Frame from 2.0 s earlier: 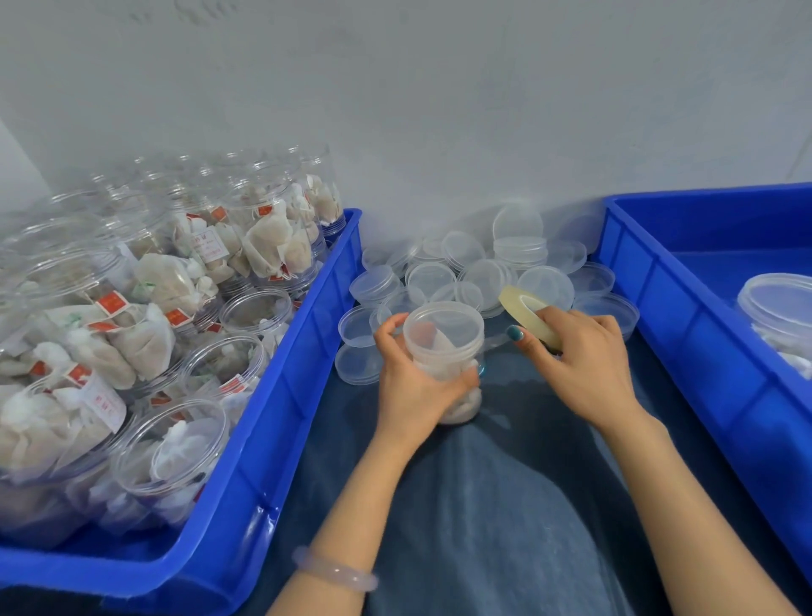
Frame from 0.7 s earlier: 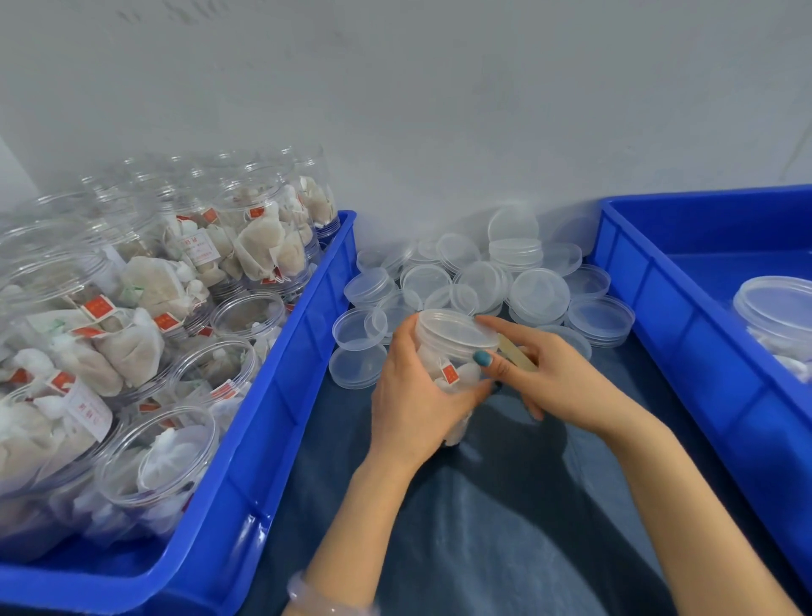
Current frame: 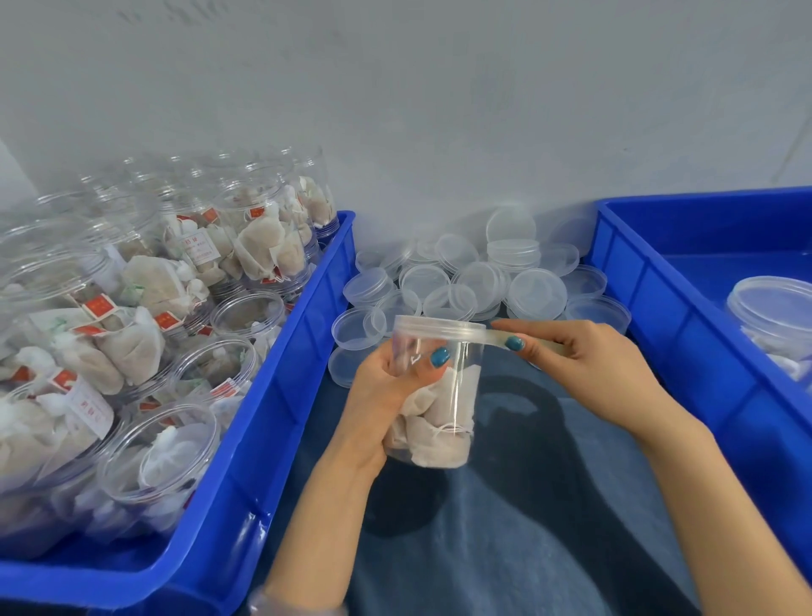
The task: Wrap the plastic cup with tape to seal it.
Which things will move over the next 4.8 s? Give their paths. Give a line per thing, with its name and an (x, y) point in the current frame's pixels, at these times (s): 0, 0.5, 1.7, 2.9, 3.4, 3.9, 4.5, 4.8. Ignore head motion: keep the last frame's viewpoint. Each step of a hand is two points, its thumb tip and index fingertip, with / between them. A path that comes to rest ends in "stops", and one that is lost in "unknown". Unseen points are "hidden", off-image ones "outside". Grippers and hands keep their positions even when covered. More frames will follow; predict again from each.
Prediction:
clear plastic cup of tea bags: (434, 392) (452, 394) (454, 405) (456, 395) (458, 398) (452, 395) (434, 390) (441, 417)
roll of clear yellowish tape: (527, 343) (541, 352) (527, 351) (542, 363) (531, 359) (517, 356) (498, 340) (562, 314)
left hand: (462, 364)/(443, 350) (468, 367)/(450, 323) (467, 372)/(461, 336) (507, 374)/(483, 319) (501, 381)/(484, 321) (491, 377)/(477, 315) (470, 371)/(458, 317) (476, 402)/(473, 337)
right hand: (515, 333)/(489, 321) (505, 352)/(482, 326) (504, 351)/(499, 328) (506, 377)/(500, 380) (513, 378)/(515, 384) (508, 371)/(506, 372) (498, 355)/(487, 353) (542, 303)/(533, 299)

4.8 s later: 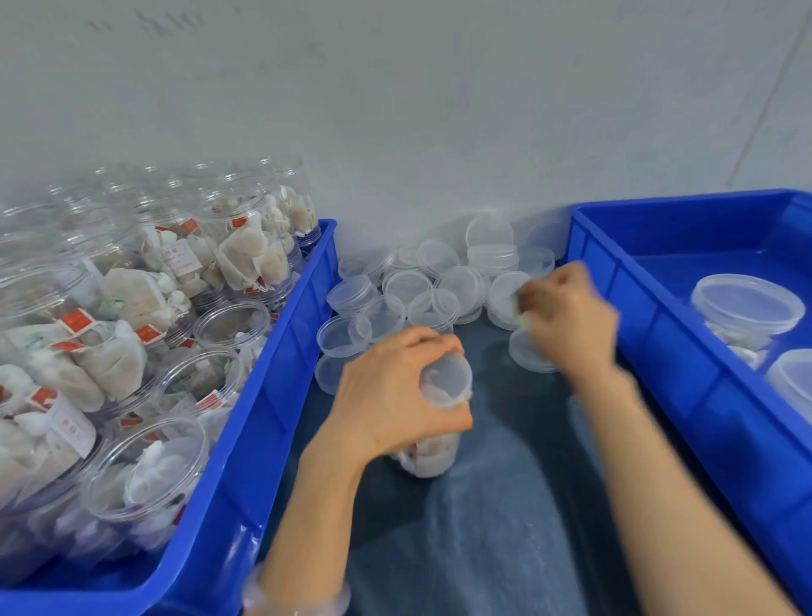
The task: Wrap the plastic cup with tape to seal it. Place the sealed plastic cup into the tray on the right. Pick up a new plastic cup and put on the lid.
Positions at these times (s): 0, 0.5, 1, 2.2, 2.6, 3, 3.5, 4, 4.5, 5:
clear plastic cup of tea bags: (433, 417) (426, 399) (418, 393) (670, 267) (674, 267) stops
roll of clear yellowish tape: (543, 314) (495, 371) (509, 384) stops
clear plastic cup of tea bags: (249, 248) (249, 248) (249, 248) (249, 248) (249, 248) (246, 243) (362, 279) (426, 377) stops
left hand: (464, 401)/(459, 339) (476, 400)/(432, 300) (444, 432)/(376, 329) (434, 413)/(443, 394) (389, 341)/(385, 307) (267, 229)/(218, 209) (378, 315)/(365, 300) (439, 387)/(417, 368) (464, 417)/(402, 333) (459, 421)/(406, 342)
right hand: (523, 304)/(515, 301) (474, 369)/(473, 319) (434, 462)/(441, 353) (641, 282)/(695, 239) (562, 249)/(565, 188) (317, 286)/(302, 233) (349, 333)/(387, 254) (497, 398)/(491, 348) (505, 351)/(524, 313) (515, 353)/(544, 328)

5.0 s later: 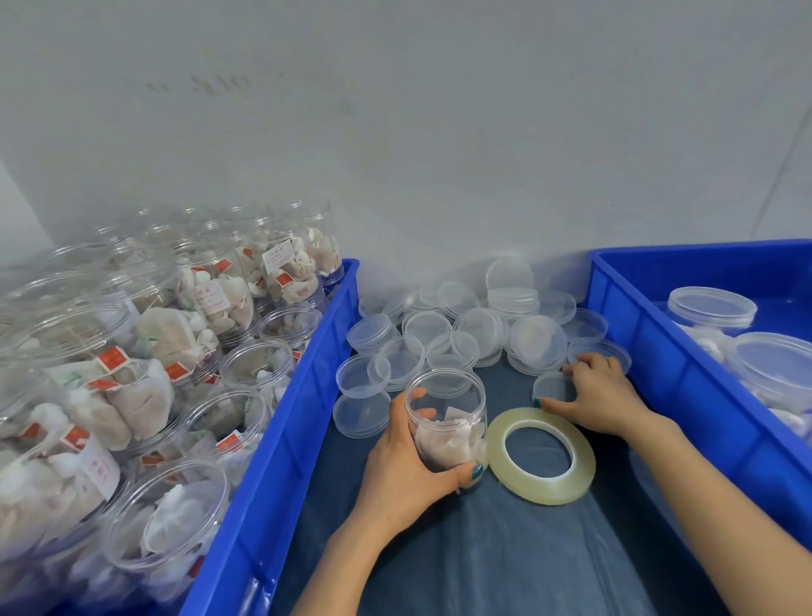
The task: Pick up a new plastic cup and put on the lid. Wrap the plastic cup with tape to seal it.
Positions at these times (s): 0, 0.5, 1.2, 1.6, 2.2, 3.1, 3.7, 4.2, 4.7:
roll of clear yellowish tape: (539, 455) (539, 455) (539, 455) (539, 455) (539, 455) (539, 455) (548, 428) (562, 408) (573, 391)
clear plastic cup of tea bags: (449, 423) (460, 413) (456, 414) (458, 411) (463, 412) (464, 400) stops
translucent round plastic lid: (562, 389) (482, 337) (472, 351) (479, 352) (487, 360) (493, 374) (464, 371) stops
left hand: (481, 475)/(427, 388) (484, 460)/(445, 376) (444, 401)/(458, 390) (469, 421)/(445, 385) (478, 425)/(443, 382) (477, 431)/(427, 365) (495, 437)/(435, 375) (546, 405)/(530, 373) (534, 408)/(525, 417)
right hand: (536, 400)/(565, 374) (466, 352)/(464, 307) (450, 363)/(428, 335) (454, 358)/(433, 334) (468, 349)/(454, 342) (482, 340)/(468, 365) (533, 454)/(549, 452) (558, 425)/(556, 428) (549, 417)/(552, 409)

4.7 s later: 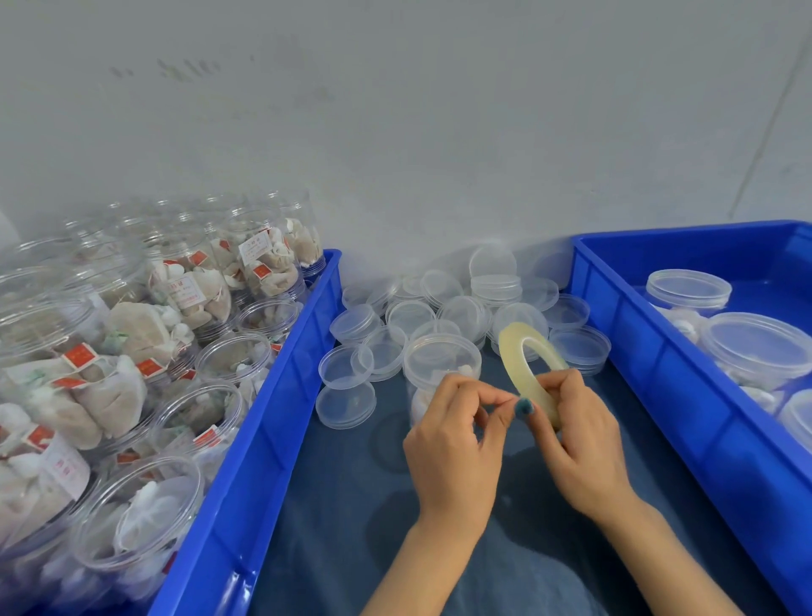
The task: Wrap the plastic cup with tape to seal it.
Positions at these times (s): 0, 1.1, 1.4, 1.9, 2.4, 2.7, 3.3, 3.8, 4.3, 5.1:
roll of clear yellowish tape: (535, 373) (567, 361) (559, 354) (536, 346) (529, 347) (529, 355) (524, 354) (516, 365) (513, 380) (538, 389)
clear plastic cup of tea bags: (440, 381) (440, 381) (440, 381) (448, 384) (453, 383) (456, 379) (442, 404) (453, 414) (431, 417) (460, 416)
translucent round plastic lid: (441, 358) (441, 358) (441, 358) (449, 349) (454, 350) (456, 347) (445, 350) (462, 357) (445, 357) (479, 365)
left hand: (510, 393)/(502, 402) (380, 400)/(388, 411) (381, 383)/(385, 394) (414, 361)/(407, 365) (441, 394)/(415, 345) (493, 396)/(423, 329) (462, 397)/(416, 343) (458, 402)/(436, 359) (407, 378)/(439, 371) (434, 375)/(454, 366)
right hand: (526, 402)/(530, 394) (507, 384)/(560, 402) (500, 373)/(552, 391) (497, 358)/(530, 370) (496, 363)/(530, 381) (500, 362)/(529, 386) (517, 353)/(526, 374) (508, 364)/(515, 371) (514, 362)/(507, 358) (517, 370)/(490, 382)

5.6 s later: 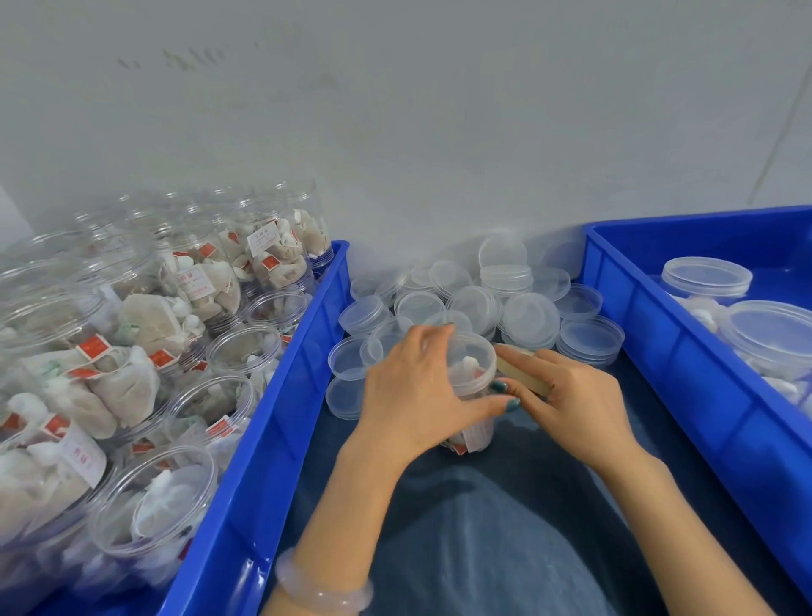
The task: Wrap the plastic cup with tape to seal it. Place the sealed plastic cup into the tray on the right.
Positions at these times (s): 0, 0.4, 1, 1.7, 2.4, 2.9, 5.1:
roll of clear yellowish tape: (524, 373) (533, 355) (555, 350) (559, 345) (595, 323) (532, 379) (537, 399)
clear plastic cup of tea bags: (467, 395) (474, 398) (476, 399) (483, 394) (492, 420) (478, 404) hidden
translucent round plastic lid: (462, 359) (472, 362) (476, 361) (478, 357) (486, 377) (472, 366) hidden
left hand: (514, 397)/(461, 326) (526, 388)/(487, 334) (514, 376)/(488, 327) (516, 370)/(487, 325) (523, 394)/(501, 343) (520, 382)/(494, 335) (259, 399)/(262, 352)
right hand: (504, 381)/(489, 344) (518, 376)/(494, 340) (521, 374)/(502, 335) (518, 362)/(502, 332) (538, 326)/(523, 296) (510, 409)/(513, 421) (524, 285)/(487, 269)

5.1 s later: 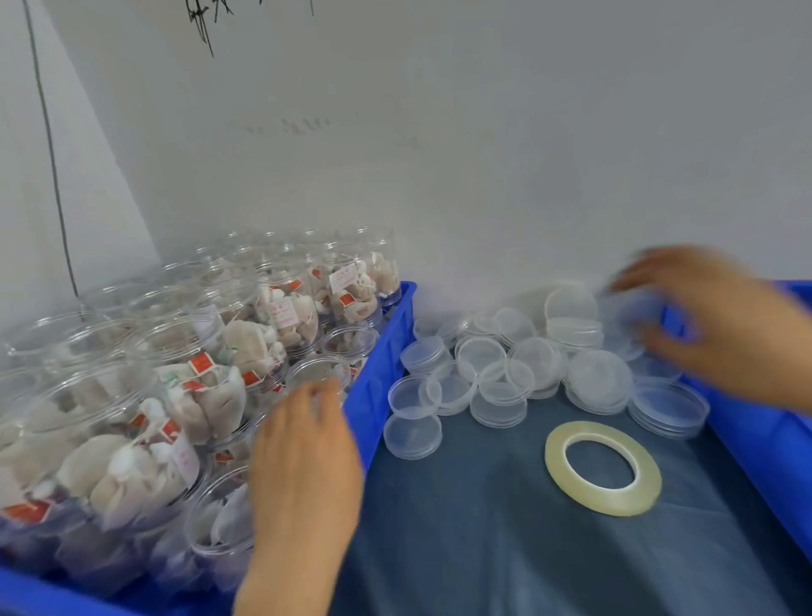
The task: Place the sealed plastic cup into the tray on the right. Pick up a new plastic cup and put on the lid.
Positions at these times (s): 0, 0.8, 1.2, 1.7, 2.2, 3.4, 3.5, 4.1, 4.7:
clear plastic cup of tea bags: (282, 432) (291, 414) (495, 459) (532, 461) (533, 460) (534, 466) stops
translucent round plastic lid: (414, 395) (414, 395) (414, 395) (414, 395) (436, 366) (538, 427) (539, 427) (537, 431) (532, 428)
left hand: (332, 429)/(338, 384) (286, 398)/(275, 357) (481, 445)/(493, 414) (454, 421)/(444, 387) (452, 367)/(444, 371) (600, 437)/(545, 383) (593, 445)/(571, 400) (589, 456)/(565, 389) (589, 448)/(552, 382)
right hand: (598, 349)/(561, 329) (322, 397)/(316, 382) (496, 420)/(478, 399) (529, 472)/(531, 443) (506, 504)/(550, 407) (508, 489)/(514, 438) (512, 497)/(519, 442) (506, 498)/(520, 429) (505, 504)/(514, 429)

